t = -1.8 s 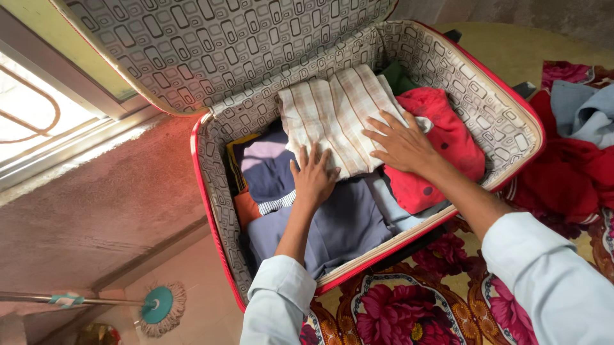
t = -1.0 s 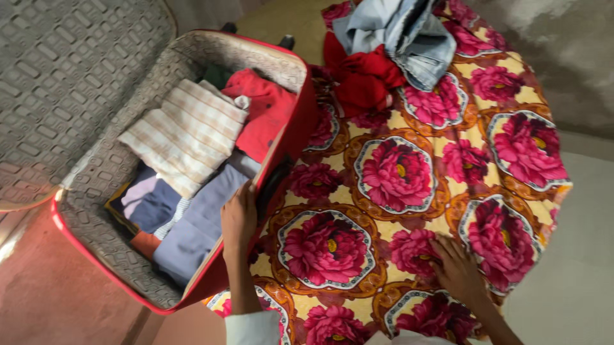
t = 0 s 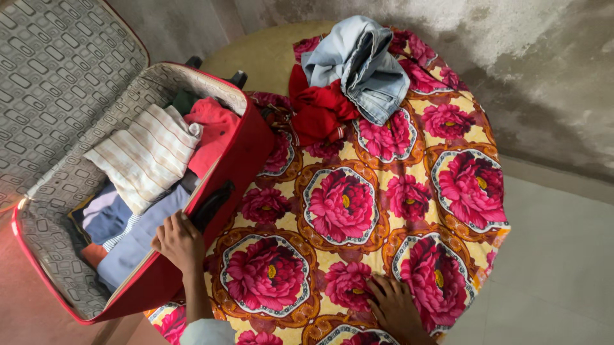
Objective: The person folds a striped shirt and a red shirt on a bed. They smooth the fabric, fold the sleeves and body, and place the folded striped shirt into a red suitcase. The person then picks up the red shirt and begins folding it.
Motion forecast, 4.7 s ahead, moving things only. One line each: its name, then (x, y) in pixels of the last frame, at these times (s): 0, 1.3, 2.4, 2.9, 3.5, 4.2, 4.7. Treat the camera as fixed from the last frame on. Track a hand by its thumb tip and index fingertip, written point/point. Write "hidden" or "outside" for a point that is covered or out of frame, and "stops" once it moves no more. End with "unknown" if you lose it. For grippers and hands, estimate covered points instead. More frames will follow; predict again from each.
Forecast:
red polo shirt: (319, 108) (319, 108) (319, 108) (327, 118) (357, 187) (344, 190) (343, 186)
left hand: (183, 214)/(182, 213) (185, 212)/(183, 207) (189, 209)/(186, 202) (197, 212)/(193, 206) (188, 210)/(187, 209) (342, 215)/(325, 192) (336, 217)/(333, 202)
right hand: (369, 303)/(371, 279) (373, 298)/(372, 275) (364, 254)/(368, 243) (330, 156)/(326, 150) (362, 233)/(352, 227) (341, 270)/(330, 259) (353, 202)/(335, 192)

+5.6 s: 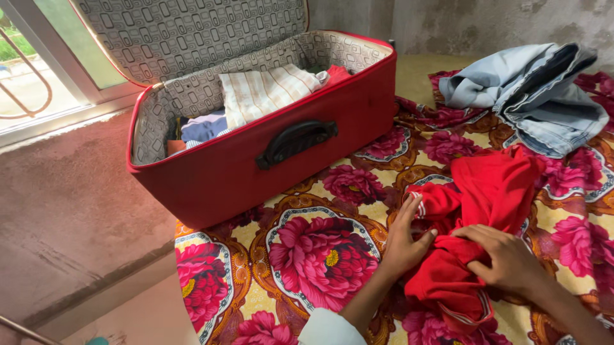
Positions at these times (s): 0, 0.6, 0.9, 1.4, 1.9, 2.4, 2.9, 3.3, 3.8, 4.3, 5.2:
red polo shirt: (470, 225) (463, 234) (464, 197) (468, 188) (377, 219) (315, 250) (358, 287) (381, 289) (429, 266) (430, 291) (423, 288)
left hand: (435, 233)/(420, 195) (434, 220)/(440, 177) (359, 172)/(354, 150) (407, 214)/(374, 150) (379, 187)/(353, 128) (374, 190)/(361, 134) (381, 184)/(381, 131) (378, 182)/(398, 133) (397, 204)/(383, 150) (369, 254)/(375, 199) (344, 235)/(340, 200)
right hand: (468, 262)/(457, 232) (458, 210)/(448, 190) (564, 143)/(564, 148) outside (456, 268)/(432, 233) outside (392, 279)/(407, 184) (418, 256)/(383, 227) (513, 170)/(496, 166) (581, 187)/(576, 188) (465, 208)/(458, 197)

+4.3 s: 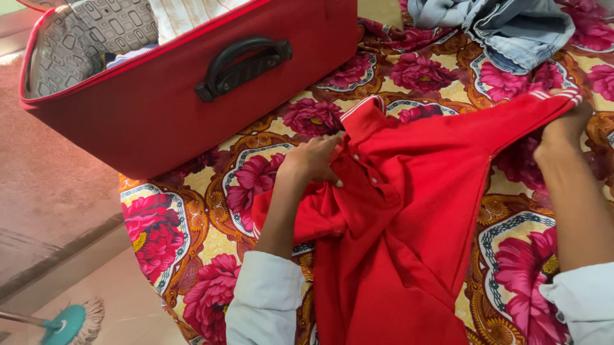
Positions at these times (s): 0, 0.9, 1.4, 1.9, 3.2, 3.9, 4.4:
red polo shirt: (403, 216) (395, 213) (383, 216) (378, 217) (385, 219) (389, 223) (393, 225)
left hand: (341, 188)/(345, 129) (314, 171)/(307, 134) (298, 174)/(289, 136) (273, 173)/(274, 127) (367, 152)/(354, 121) (367, 153)/(353, 121) (375, 199)/(366, 178)
right hand: (558, 93)/(553, 94) (439, 128)/(432, 117) (428, 138)/(432, 128) (426, 138)/(432, 129) (525, 152)/(533, 130) (524, 122)/(519, 112) (499, 183)/(491, 176)

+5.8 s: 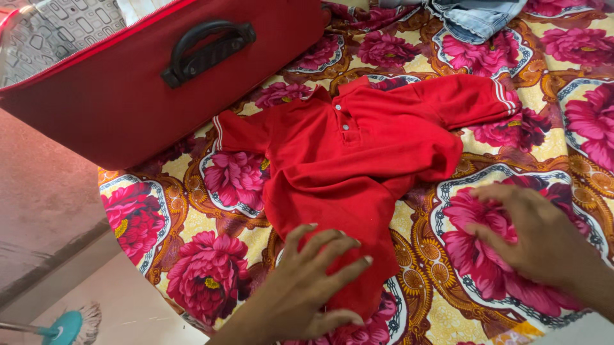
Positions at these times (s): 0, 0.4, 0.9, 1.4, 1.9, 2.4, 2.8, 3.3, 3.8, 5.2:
red polo shirt: (350, 172) (361, 179) (367, 190) (364, 184) (347, 136) (375, 187) (381, 190) (380, 158) (364, 161) (375, 182)
left hand: (358, 317)/(361, 259) (342, 263)/(356, 250) (366, 339)/(384, 324) (268, 220)/(268, 215) (204, 133)/(187, 129) (279, 306)/(318, 294) (306, 115)/(292, 81) (289, 63)/(280, 48) (312, 100)/(297, 49) (279, 319)/(295, 301)
right hand: (467, 231)/(481, 194) (522, 341)/(508, 328) (446, 293)/(427, 275) (397, 288)/(393, 234) (480, 103)/(473, 85) (544, 237)/(509, 237) (412, 92)/(405, 64) (439, 19)/(445, 6) (408, 80)/(399, 40) (547, 289)/(520, 288)

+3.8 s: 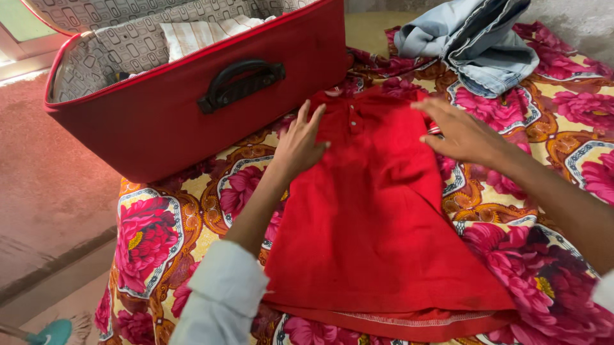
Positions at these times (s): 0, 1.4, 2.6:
red polo shirt: (374, 211) (384, 233) (387, 205)
left hand: (331, 148)/(322, 101) outside (398, 198)/(390, 173)
right hand: (423, 141)/(416, 104) outside (475, 111)/(498, 94)

